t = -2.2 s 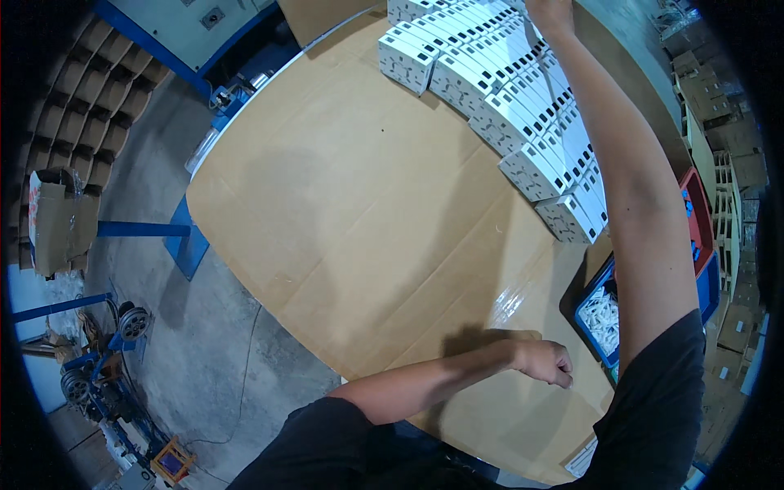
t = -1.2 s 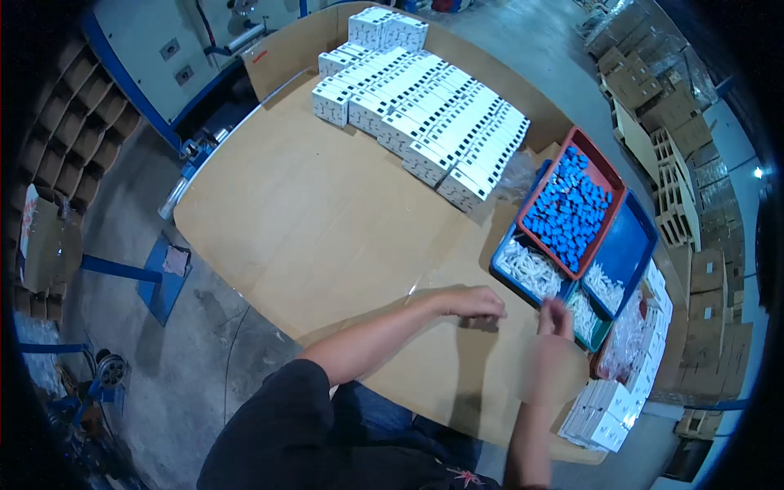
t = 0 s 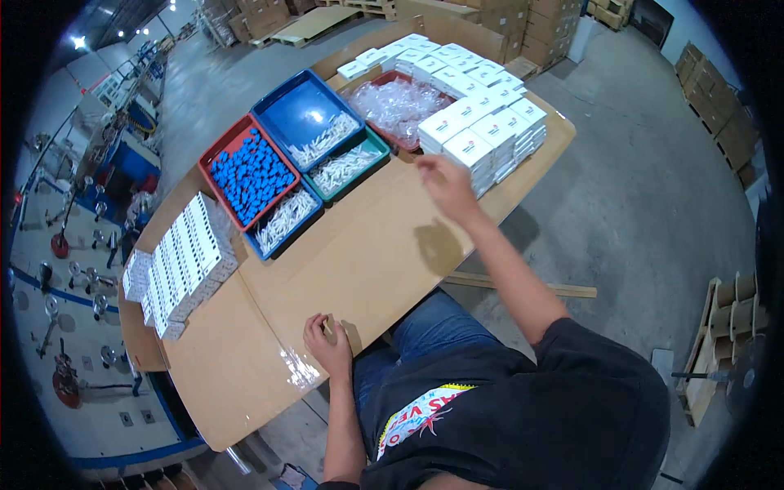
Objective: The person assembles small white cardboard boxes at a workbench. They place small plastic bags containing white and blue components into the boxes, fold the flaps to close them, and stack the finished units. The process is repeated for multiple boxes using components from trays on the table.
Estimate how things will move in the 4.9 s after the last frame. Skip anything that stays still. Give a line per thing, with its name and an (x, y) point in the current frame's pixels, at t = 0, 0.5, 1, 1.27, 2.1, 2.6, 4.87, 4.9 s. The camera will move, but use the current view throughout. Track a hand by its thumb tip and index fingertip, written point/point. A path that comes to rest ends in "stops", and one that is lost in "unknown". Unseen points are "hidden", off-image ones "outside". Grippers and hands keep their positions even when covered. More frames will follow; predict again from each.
white square plastic housing base: hidden hidden hidden (517, 130) (372, 260) (331, 288) stops
white square housing cover: (528, 111) (528, 111) (526, 113) (511, 126) (375, 241) (345, 282) stops
left hand: (337, 325)/(326, 319) (332, 324)/(324, 319) (333, 324)/(325, 318) (334, 325)/(325, 318) (388, 269)/(346, 231) (314, 280)/(336, 265) (324, 284)/(312, 269) (326, 284)/(310, 269)
right hand: (423, 174)/(421, 162) (495, 136)/(512, 128) (528, 120)/(534, 122) (536, 111)/(526, 104) (359, 202)/(347, 202) (340, 308)/(322, 270) (342, 282)/(324, 268) (339, 284)/(324, 268)

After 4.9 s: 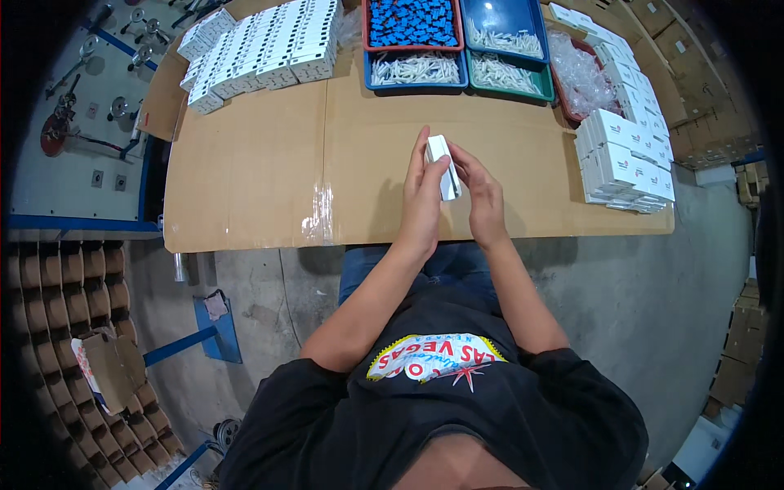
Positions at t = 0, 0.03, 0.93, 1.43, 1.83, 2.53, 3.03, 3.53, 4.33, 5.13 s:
white square plastic housing base: (439, 169) (442, 171) (439, 151) (438, 152) (441, 156) (440, 157) (420, 166) (434, 159) (418, 171) (417, 172)
white square housing cover: (450, 167) (453, 169) (452, 155) (456, 159) (451, 153) (451, 155) (438, 165) (454, 163) (432, 168) (428, 168)
left hand: (441, 158)/(428, 134) (444, 159)/(427, 132) (460, 168)/(435, 136) (465, 171)/(437, 136) (464, 188)/(423, 128) (456, 184)/(420, 127) (412, 149)/(436, 148) (406, 150)/(441, 153) (406, 153)/(440, 158) (407, 155)/(433, 158)
right hand: (472, 172)/(450, 142) (466, 171)/(449, 143) (466, 172)/(453, 142) (476, 170)/(453, 144) (473, 174)/(453, 142) (465, 174)/(451, 147) (435, 203)/(440, 154) (446, 192)/(451, 153) (437, 196)/(439, 161) (441, 187)/(436, 158)

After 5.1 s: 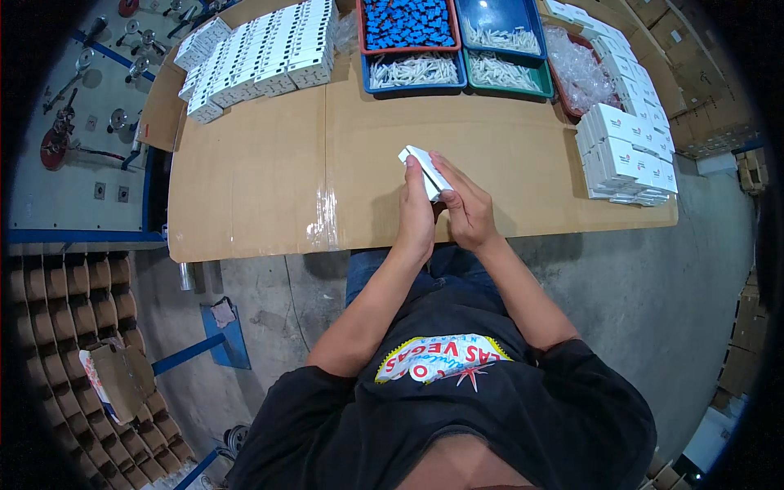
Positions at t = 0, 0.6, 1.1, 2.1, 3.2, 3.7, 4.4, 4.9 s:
white square plastic housing base: (419, 174) (419, 175) (444, 165) (436, 195) (485, 198) (443, 190) (437, 164) (429, 167)
white square housing cover: (430, 169) (428, 170) (458, 166) (446, 186) (542, 203) (504, 187) (486, 151) (485, 149)
left hand: (408, 158)/(435, 159) (405, 160)/(430, 159) (462, 191)/(423, 133) (459, 208)/(425, 148) (489, 219)/(477, 168) (454, 207)/(422, 161) (441, 183)/(408, 147) (442, 302)/(444, 304)
right hand: (444, 188)/(438, 160) (441, 190)/(434, 163) (475, 157)/(453, 146) (454, 175)/(426, 171) (568, 190)/(537, 165) (527, 172)/(517, 166) (484, 171)/(486, 156) (488, 184)/(493, 165)

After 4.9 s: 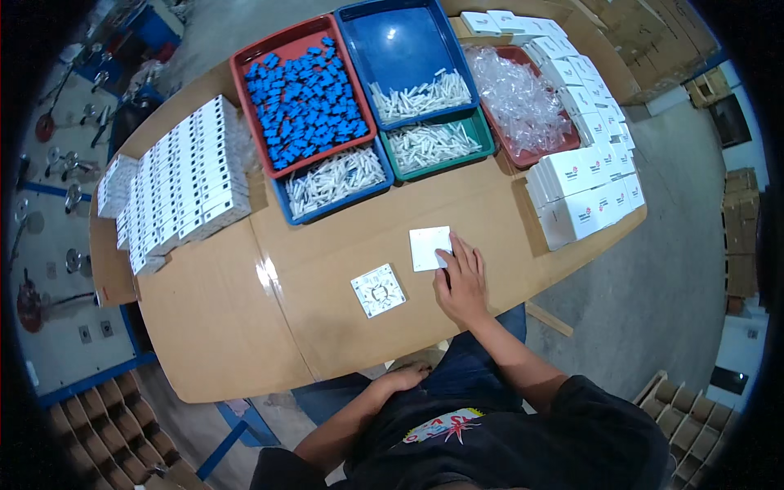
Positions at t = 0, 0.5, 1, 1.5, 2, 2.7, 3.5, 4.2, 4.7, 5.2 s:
small clear plastic bag: hidden hidden hidden hidden hidden hidden (530, 45) (410, 306) (406, 307) (396, 314)
cream round spool stool: (414, 360) (421, 385) (432, 385) (409, 374) (415, 367) stops
left hand: (429, 372)/(431, 368) (434, 406)/(432, 403) (417, 374)/(416, 367) (424, 389)/(410, 392) (407, 326)/(405, 323) (349, 295)/(328, 286) (356, 297)/(330, 287) (397, 310)/(406, 311) (374, 317)/(370, 316) (398, 317)/(393, 314)
right hand: (442, 274)/(442, 252) (442, 280)/(442, 259) (444, 282)/(444, 261) (440, 281)/(441, 259) (439, 270)/(444, 243) (521, 91)/(518, 84) (535, 53)/(535, 45) (428, 304)/(423, 303) (417, 295)/(411, 294) (404, 305)/(399, 304)

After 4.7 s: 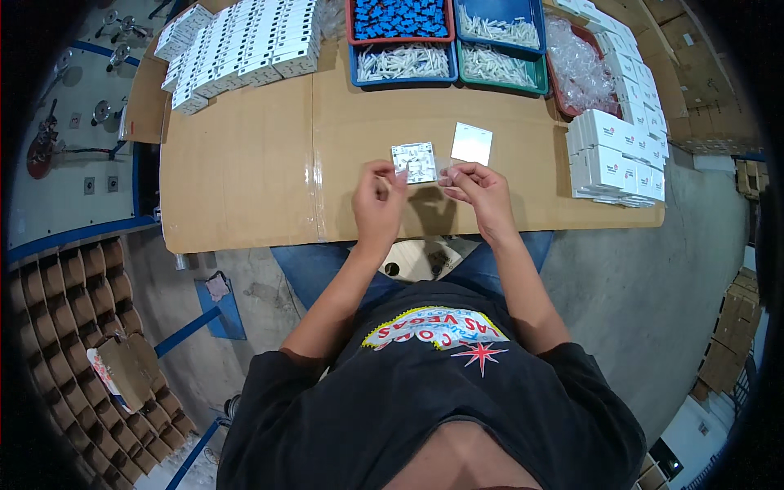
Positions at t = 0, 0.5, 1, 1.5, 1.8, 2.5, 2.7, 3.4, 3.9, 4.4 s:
small clear plastic bag: (439, 180) (427, 185) (424, 176) (415, 180) (407, 182) (413, 183) (414, 182) (416, 194) (377, 180) (375, 178)
left hand: (408, 175)/(404, 174) (428, 188)/(424, 184) (422, 181)/(424, 179) (415, 173)/(414, 170) (411, 173)/(401, 173) (415, 178)/(406, 173) (410, 183)/(408, 168) (418, 201)/(420, 177) (389, 180)/(380, 165) (388, 178)/(375, 166)
right hand: (453, 171)/(447, 170) (438, 177)/(433, 177) (437, 177)/(432, 169) (435, 179)/(442, 168) (424, 187)/(430, 183) (430, 183)/(421, 180) (432, 184)/(424, 181) (424, 189)/(422, 192) (435, 139)/(430, 137) (414, 66)/(416, 49)

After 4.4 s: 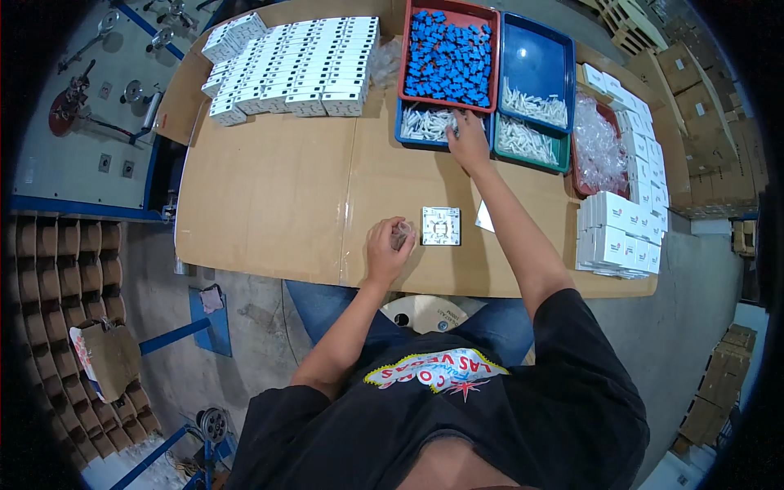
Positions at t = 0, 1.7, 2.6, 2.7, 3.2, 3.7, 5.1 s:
right hand: (449, 129)/(454, 112) (462, 119)/(458, 119) (445, 197)/(445, 194) (474, 173)/(474, 170) (541, 109)/(541, 109) (543, 99)/(547, 100) (455, 132)/(460, 127)

